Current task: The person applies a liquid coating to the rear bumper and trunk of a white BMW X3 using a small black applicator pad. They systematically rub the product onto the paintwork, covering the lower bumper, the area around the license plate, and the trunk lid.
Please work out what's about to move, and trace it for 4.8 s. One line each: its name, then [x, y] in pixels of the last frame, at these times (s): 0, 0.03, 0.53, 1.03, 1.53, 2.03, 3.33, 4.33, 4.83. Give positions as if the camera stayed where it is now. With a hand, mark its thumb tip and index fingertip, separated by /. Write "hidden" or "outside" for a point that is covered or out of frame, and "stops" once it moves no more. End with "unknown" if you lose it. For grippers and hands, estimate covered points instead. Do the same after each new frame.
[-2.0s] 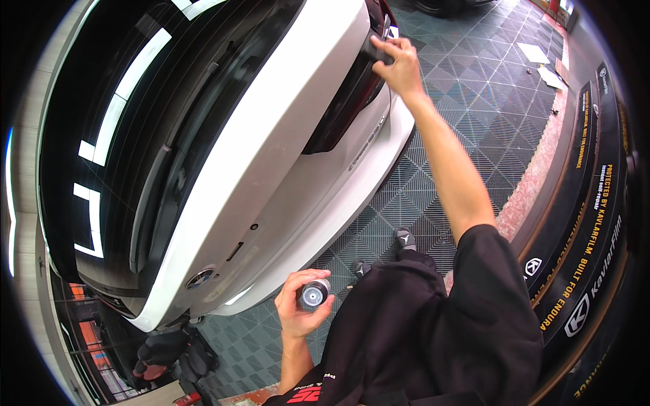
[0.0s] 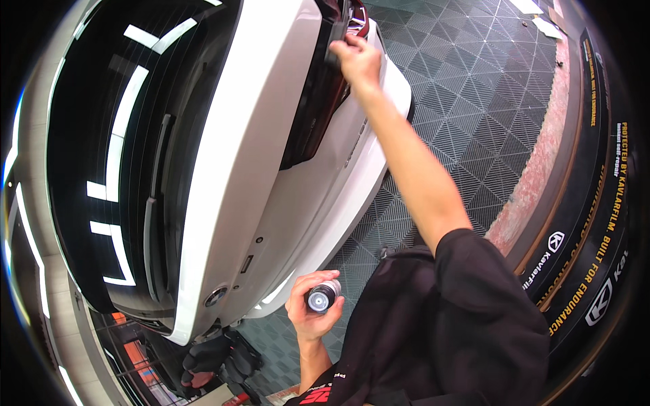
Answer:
black applicator pad: [337, 45] [341, 39] [309, 165] [354, 49] [322, 142] [331, 205] [351, 52] [347, 63] [337, 142]
small coating bottle: [322, 296] [322, 297] [317, 307] [313, 311] [317, 313] [297, 256] [308, 261] [310, 267] [308, 258]
left hand: [345, 296]/[321, 278] [345, 296]/[321, 278] [340, 306]/[316, 290] [335, 309]/[311, 295] [340, 310]/[315, 296] [309, 263]/[291, 245] [323, 264]/[304, 252] [325, 271]/[306, 258] [325, 264]/[307, 248]
right hand: [329, 51]/[342, 41] [333, 40]/[346, 32] [306, 179]/[308, 156] [350, 60]/[347, 39] [319, 157]/[320, 135] [345, 210]/[330, 189] [352, 67]/[355, 39] [348, 77]/[346, 51] [333, 159]/[342, 133]

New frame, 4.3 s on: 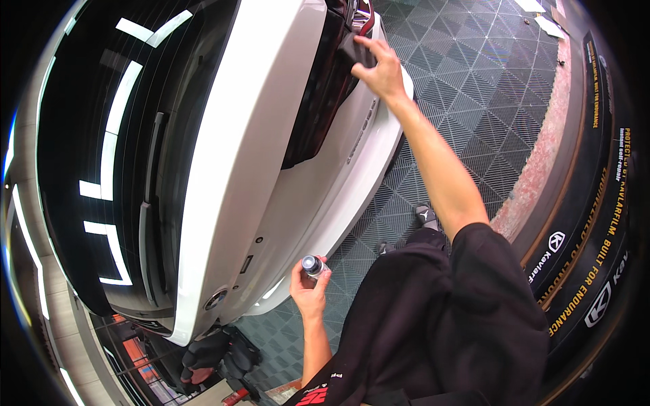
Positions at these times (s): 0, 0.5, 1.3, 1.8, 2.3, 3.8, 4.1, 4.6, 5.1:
black applicator pad: [355, 53] [342, 136] [343, 113] [354, 94] [299, 161] [245, 241] [233, 258] [235, 264] [222, 298]
small coating bottle: [313, 267] [311, 258] [315, 256] [313, 280] [285, 315] [276, 347] [279, 349] [283, 354] [262, 356]
left hand: [329, 271]/[309, 257] [330, 264]/[311, 248] [331, 262]/[313, 246] [329, 284]/[310, 270] [298, 318]/[282, 308] [285, 352]/[276, 340] [288, 355]/[279, 343] [292, 359]/[284, 347] [270, 361]/[263, 350]
right hand: [356, 67]/[355, 40] [338, 154]/[348, 127] [345, 126]/[348, 104] [351, 110]/[360, 85] [295, 171]/[301, 149] [243, 246]/[240, 242] [234, 266]/[229, 263] [236, 267]/[232, 265] [220, 299]/[218, 300]

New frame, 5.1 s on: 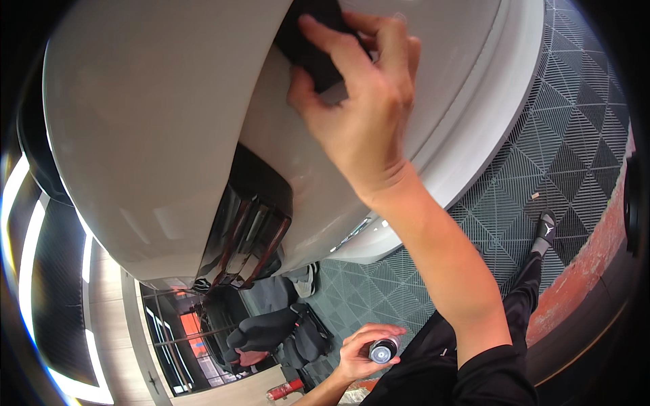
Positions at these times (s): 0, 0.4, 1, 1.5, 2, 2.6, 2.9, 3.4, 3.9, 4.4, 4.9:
black applicator pad: [320, 43] [281, 128] [441, 7] [332, 177] [317, 140] [314, 239] [322, 222] [435, 33] outside hidden hidden
small coating bottle: [383, 350] [367, 355] [368, 358] [362, 363] [357, 364] [346, 377] [352, 370] [348, 378] [472, 321] hidden hidden
left hand: [402, 362]/[391, 333] [384, 366]/[376, 341] [385, 371]/[374, 343] [378, 375]/[368, 349] [374, 377]/[364, 352] [363, 389]/[350, 362] [369, 383]/[359, 357] [369, 397]/[354, 365] [499, 352]/[488, 269] unknown
right hand: [306, 76]/[303, 29] [291, 167]/[270, 142] [435, 26]/outside [341, 207]/[330, 192] [350, 154]/[330, 146] [313, 255]/[308, 249] [332, 238]/[321, 230] [440, 65]/[442, 31] outside unknown

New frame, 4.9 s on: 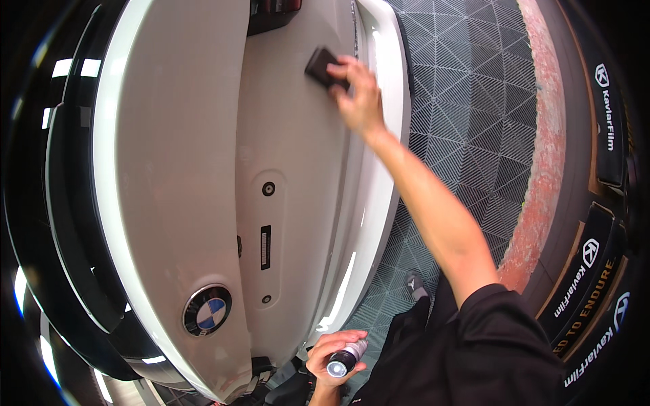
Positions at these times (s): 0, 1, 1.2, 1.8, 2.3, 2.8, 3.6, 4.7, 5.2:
black applicator pad: [327, 69] [330, 82] [316, 44] outside [338, 12] [338, 9] [333, 148] [322, 241] [309, 304]
small coating bottle: [345, 358] [326, 313] [345, 257] [440, 69] [446, 64] [448, 74] [363, 314] [381, 401] outside
left hand: [370, 367]/[343, 340] [368, 333]/[325, 281] [393, 282]/[343, 214] [499, 94]/[414, 47] [502, 86]/[422, 47] [502, 98]/[424, 55] [394, 329]/[360, 291] [398, 405]/[379, 393] outside
right hand: [335, 89]/[330, 70] [334, 101]/[329, 77] [324, 65]/[311, 35] [339, 4]/outside [347, 26]/[339, 8] [345, 20]/[340, 5] [341, 168]/[334, 149] [325, 254]/[319, 241] [309, 315]/[307, 305]

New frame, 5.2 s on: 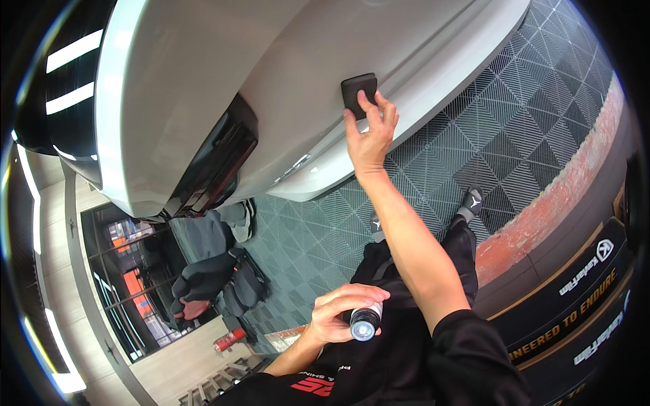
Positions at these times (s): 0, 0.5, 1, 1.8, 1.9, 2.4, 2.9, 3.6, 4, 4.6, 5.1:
black applicator pad: [360, 95] [282, 145] [255, 178] [289, 153] [268, 171] [269, 172] [289, 166] [413, 68] [470, 20] outside outside
small coating bottle: [366, 320] [270, 301] [251, 308] [253, 311] [252, 309] [255, 299] [274, 284] [384, 259] [485, 138] hidden hidden
left hand: [383, 336]/[373, 302] [283, 314]/[275, 288] [263, 318]/[254, 296] [265, 321]/[255, 298] [264, 320]/[254, 297] [268, 312]/[258, 287] [280, 304]/[269, 271] [394, 289]/[395, 236] [497, 173]/[483, 107] unknown
right hand: [345, 115]/[357, 94] [276, 161]/[277, 150] [255, 190]/[252, 185] [290, 163]/[291, 160] [269, 180]/[269, 178] [267, 183]/[271, 176] [276, 176]/[294, 167] [406, 84]/[421, 68] [465, 34]/[477, 18] outside outside

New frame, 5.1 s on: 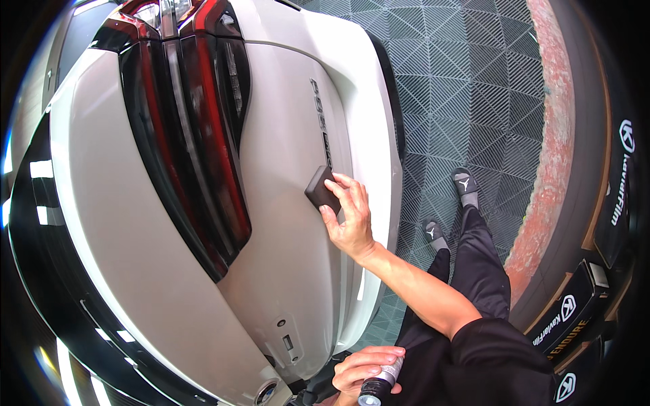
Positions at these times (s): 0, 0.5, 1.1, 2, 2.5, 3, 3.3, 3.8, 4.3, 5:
black applicator pad: [324, 190] [303, 115] [329, 96] [334, 116] [409, 179] [411, 176] [414, 170] [327, 83] [336, 154] [333, 107]
small coating bottle: [379, 382] [380, 378] [383, 363] [374, 278] [392, 190] [392, 188] [395, 186] [391, 253] [403, 264] [412, 275]
left hand: [403, 389]/[377, 367] [411, 388]/[377, 361] [412, 375]/[380, 346] [402, 285]/[369, 259] [394, 201]/[386, 178] [398, 196]/[389, 174] [406, 195]/[392, 173] [409, 258]/[388, 240] [423, 270]/[402, 248] [430, 280]/[410, 261]
right hand: [324, 208]/[327, 182] [293, 120]/[309, 103] [334, 110]/[331, 89] [336, 126]/[335, 104] [414, 181]/[402, 162] [418, 185]/[410, 159] [430, 167]/[410, 154] [334, 96]/[326, 69] [344, 168]/[336, 144] [340, 122]/[334, 95]

